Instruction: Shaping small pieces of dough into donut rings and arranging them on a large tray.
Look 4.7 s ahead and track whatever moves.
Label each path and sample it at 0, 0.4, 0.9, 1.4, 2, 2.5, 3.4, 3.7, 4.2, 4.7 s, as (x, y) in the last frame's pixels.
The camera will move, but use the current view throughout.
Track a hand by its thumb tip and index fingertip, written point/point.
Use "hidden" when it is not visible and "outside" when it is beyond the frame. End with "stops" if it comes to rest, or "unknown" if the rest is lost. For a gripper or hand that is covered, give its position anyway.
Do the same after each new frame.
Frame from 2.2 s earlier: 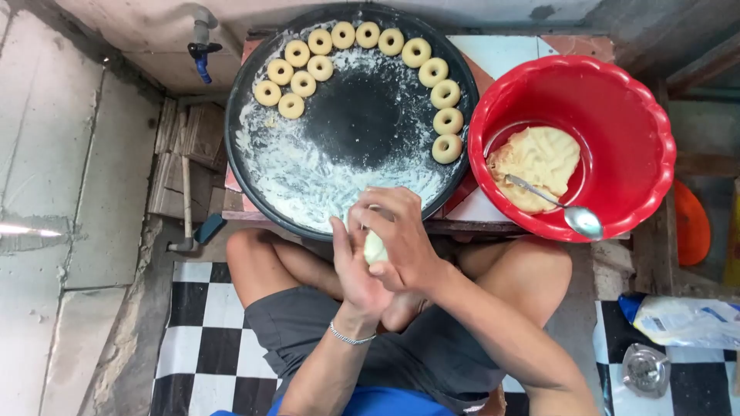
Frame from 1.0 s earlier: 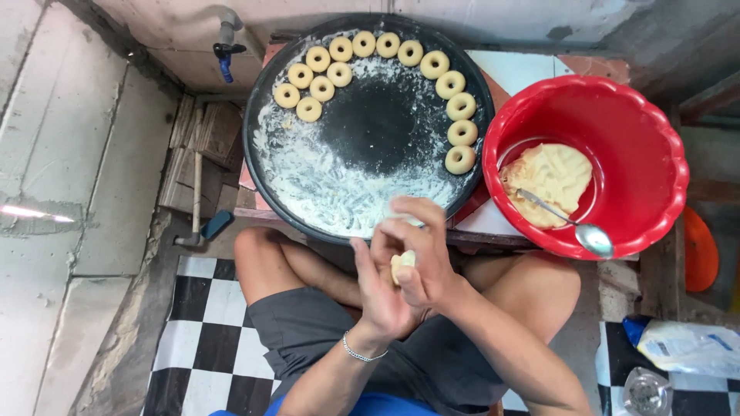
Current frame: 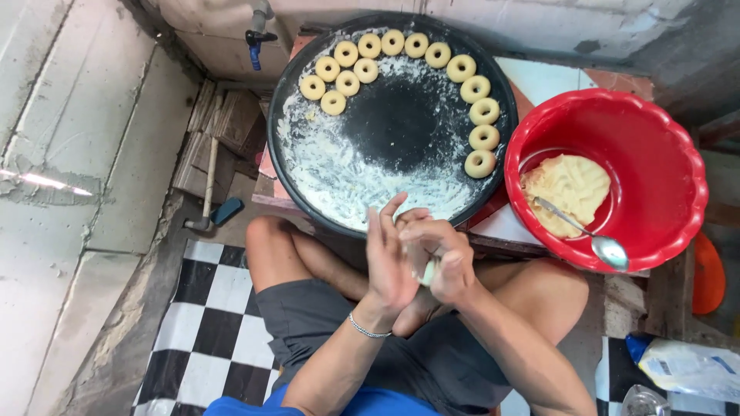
small piece of pale dough: (429, 273) (390, 261) (407, 267) (411, 269) (422, 267) (422, 273) (405, 271) (419, 277) (420, 288) (415, 269)
left hand: (367, 211)/(405, 193) (340, 226)/(387, 212) (368, 228)/(423, 213) (371, 212)/(427, 210) (382, 217)/(431, 206) (383, 211)/(431, 197) (357, 218)/(411, 220) (384, 207)/(429, 197) (371, 208)/(428, 195) (350, 216)/(403, 205)
right hand: (464, 256)/(401, 234) (409, 240)/(409, 208) (408, 263)/(406, 210) (424, 269)/(395, 216) (429, 278)/(400, 222) (457, 275)/(402, 267) (452, 302)/(389, 243) (470, 282)/(396, 257) (443, 294)/(385, 270) (464, 283)/(386, 242)

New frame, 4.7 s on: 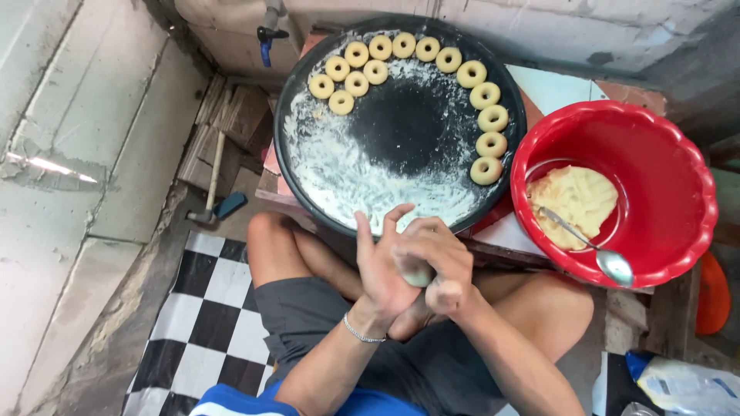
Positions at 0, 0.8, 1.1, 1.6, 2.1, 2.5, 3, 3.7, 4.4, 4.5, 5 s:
small piece of pale dough: (419, 274) (425, 286) (408, 271) (406, 264) (414, 263) (423, 280) (423, 282) (429, 271) (422, 279) (421, 275) (416, 271)
left hand: (355, 217)/(408, 207) (394, 217)/(442, 204) (363, 218)/(413, 228) (363, 221)/(420, 218) (375, 217)/(425, 194) (381, 208)/(431, 195) (378, 208)/(430, 200) (389, 214)/(437, 209) (382, 218)/(425, 232) (365, 213)/(418, 211) (371, 221)/(418, 226)
right hand: (468, 292)/(390, 246) (482, 288)/(403, 263) (417, 265)/(407, 231) (422, 243)/(425, 196) (429, 242)/(414, 202) (485, 272)/(408, 268) (478, 287)/(409, 259) (459, 269)/(415, 223) (459, 278)/(413, 214) (478, 293)/(404, 262) (436, 274)/(405, 232)

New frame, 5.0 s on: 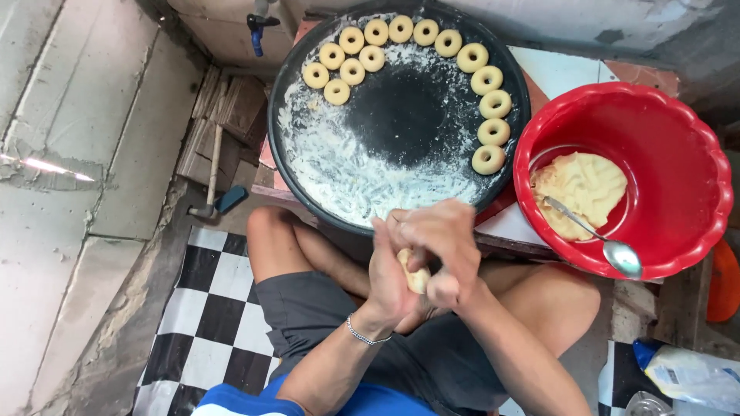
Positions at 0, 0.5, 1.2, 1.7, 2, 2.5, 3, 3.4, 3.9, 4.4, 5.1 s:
small piece of pale dough: (414, 273) (416, 280) (423, 284) (426, 282) (416, 266) (421, 280) (428, 277) (420, 286) (414, 279) (410, 274) (414, 271)
left hand: (369, 221)/(416, 227) (371, 228)/(419, 237) (365, 211)/(424, 206) (353, 215)/(408, 207) (379, 218)/(444, 215) (382, 217)/(436, 218) (394, 215)/(434, 199) (365, 213)/(422, 202) (341, 229)/(404, 213) (363, 218)/(415, 226) (344, 221)/(404, 205)
right hand: (432, 278)/(402, 234) (452, 263)/(424, 217) (480, 302)/(403, 268) (480, 299)/(390, 263) (426, 266)/(410, 214) (444, 277)/(407, 226) (465, 280)/(407, 246) (467, 299)/(395, 257) (475, 306)/(389, 266) (445, 303)/(392, 238) (473, 300)/(387, 254)

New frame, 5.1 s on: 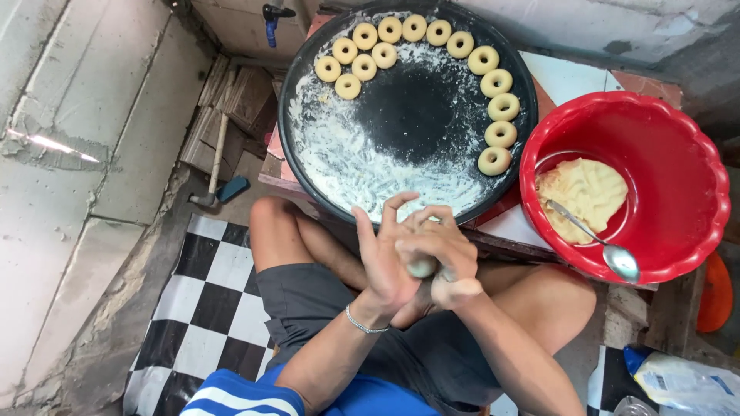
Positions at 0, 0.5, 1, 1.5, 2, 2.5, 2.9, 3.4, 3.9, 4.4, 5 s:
small piece of pale dough: (421, 265) (411, 266) (414, 258) (427, 256) hidden hidden hidden (427, 260) (420, 262) (425, 277) (433, 281)
left hand: (350, 213)/(412, 199) (364, 209)/(421, 208) (386, 213)/(428, 219) (356, 227)/(426, 181) (331, 196)/(384, 144) (374, 199)/(428, 177) (411, 218)/(445, 202) (410, 226)/(445, 202) (393, 214)/(422, 183) (385, 208)/(428, 192) (377, 204)/(432, 184)
right hand: (482, 294)/(396, 246) (423, 250)/(418, 210) (423, 242)/(436, 190) (432, 222)/(431, 169) (386, 277)/(361, 246) (365, 300)/(338, 277) (387, 321)/(356, 285) (419, 279)/(408, 223) (440, 249)/(418, 225) (458, 284)/(409, 255) (490, 294)/(408, 262)

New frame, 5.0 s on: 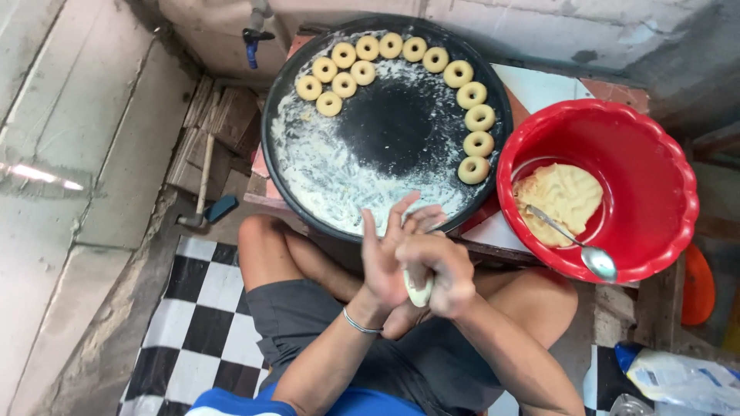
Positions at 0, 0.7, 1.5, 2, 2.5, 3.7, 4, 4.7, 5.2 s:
small piece of pale dough: (417, 287) (410, 262) (417, 294) (404, 283) (402, 269) (398, 265) (424, 276) (410, 271) (413, 284)
left hand: (361, 215)/(413, 193) (347, 240)/(402, 213) (355, 207)/(402, 199) (329, 215)/(388, 195) (341, 228)/(397, 212) (349, 216)/(403, 221) (379, 219)/(427, 198) (376, 222)/(430, 210) (375, 211)/(425, 197)
right hand: (469, 295)/(392, 269) (417, 254)/(416, 200) (454, 317)/(384, 270) (446, 320)/(373, 261) (445, 281)/(394, 239) (403, 269)/(384, 241) (468, 271)/(406, 253) (424, 259)/(394, 239) (417, 274)/(400, 255)

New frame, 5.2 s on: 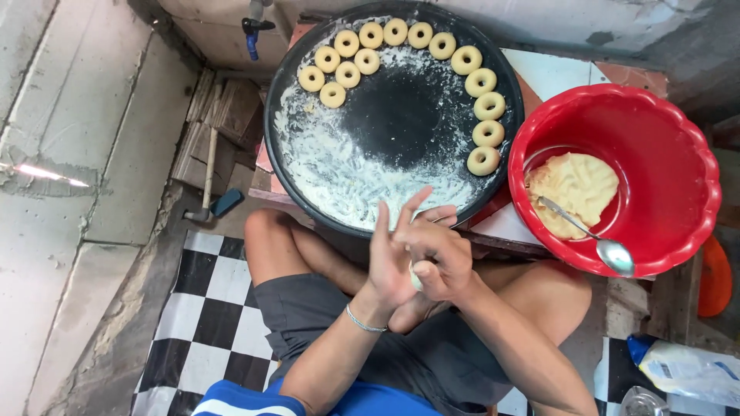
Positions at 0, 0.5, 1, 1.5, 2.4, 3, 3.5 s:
small piece of pale dough: (416, 278) (414, 272) (413, 265) (406, 268) (412, 268) (414, 278) hidden
left hand: (378, 204)/(429, 188) (342, 220)/(403, 193) (351, 227)/(406, 219) (354, 217)/(408, 211) (360, 205)/(415, 187) (364, 201)/(420, 190) (350, 206)/(409, 194)
right hand: (420, 269)/(403, 249) (405, 309)/(364, 252) (412, 283)/(390, 248) (424, 260)/(405, 199) (443, 266)/(393, 250) (432, 279)/(390, 252) (434, 315)/(379, 272)

